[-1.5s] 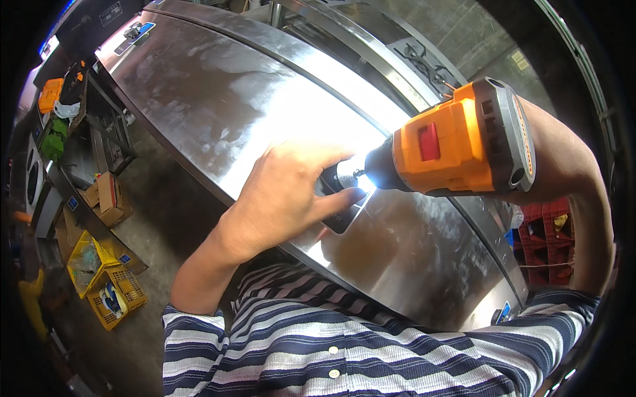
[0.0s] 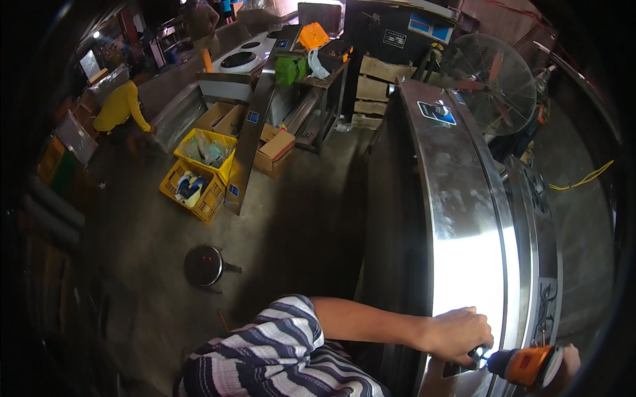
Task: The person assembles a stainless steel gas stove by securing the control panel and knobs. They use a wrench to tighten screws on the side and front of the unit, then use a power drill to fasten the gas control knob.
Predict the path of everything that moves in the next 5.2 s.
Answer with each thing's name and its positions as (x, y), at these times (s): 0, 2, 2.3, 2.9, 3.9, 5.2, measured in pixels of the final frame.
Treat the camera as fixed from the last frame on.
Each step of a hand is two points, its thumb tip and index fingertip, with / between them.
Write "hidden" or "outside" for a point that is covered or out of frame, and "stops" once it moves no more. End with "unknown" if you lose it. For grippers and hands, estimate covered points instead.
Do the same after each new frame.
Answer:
orange cordless drill: (527, 365) (533, 166) (508, 223) (495, 226) (480, 226) (469, 221)
left hand: (467, 365)/(479, 349) (458, 92)/(464, 90) (425, 85)/(432, 83) (431, 113)/(438, 112) (429, 116)/(437, 112) (427, 110)/(436, 112)
right hand: (545, 345)/(560, 317) (516, 181)/(533, 165) (503, 230)/(520, 216) (477, 229)/(489, 226) (463, 227)/(477, 226) (461, 223)/(481, 222)

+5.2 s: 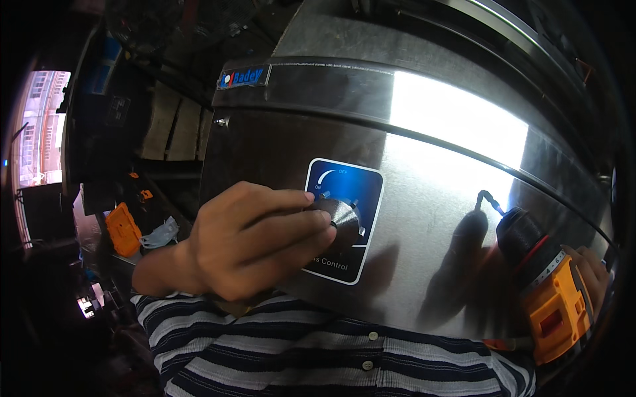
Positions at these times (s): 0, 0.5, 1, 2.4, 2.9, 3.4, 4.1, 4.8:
orange cordless drill: (554, 298) (549, 296) (562, 292) (554, 336) (487, 300) (438, 312) (290, 164) hidden
round silver gas control knob: (336, 222) (343, 221) (326, 224) (343, 231) (349, 218) (364, 223) (341, 189) hidden
left hand: (309, 246)/(322, 231) (315, 234)/(330, 224) (323, 256)/(325, 191) (341, 256)/(346, 194) (338, 237)/(356, 192) (350, 240)/(367, 201) (338, 187)/(352, 148) (428, 166)/(448, 134)
right hand: (540, 278)/(562, 254) (547, 276)/(564, 254) (553, 275)/(575, 251) (564, 308)/(592, 262) (539, 361)/(574, 293) (477, 337)/(481, 229) (422, 232)/(441, 185) (252, 76)/(257, 37)

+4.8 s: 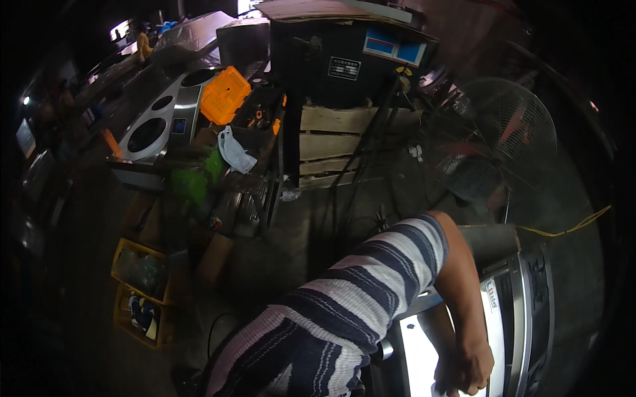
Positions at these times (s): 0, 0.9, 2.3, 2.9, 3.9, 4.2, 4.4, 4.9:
left hand: (455, 393)/(476, 390) (449, 392)/(484, 364) unknown

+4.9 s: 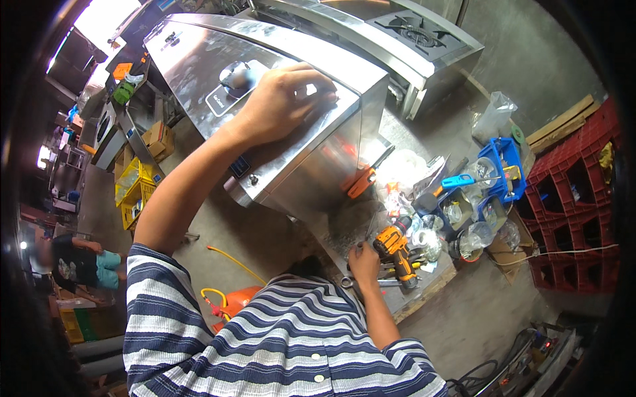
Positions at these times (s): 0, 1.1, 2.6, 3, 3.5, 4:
small metal socket: (309, 89) (358, 88) hidden hidden hidden (393, 56)
left hand: (329, 101)/(326, 93) (329, 117)/(331, 93) (345, 131)/(338, 86) (321, 117)/(316, 72) (318, 116)/(310, 57) outside
right hand: (352, 246)/(358, 246) (345, 94)/(344, 91) (359, 96)/(385, 107) (345, 85)/(353, 79) (346, 39)/(357, 29) (438, 30)/(422, 29)

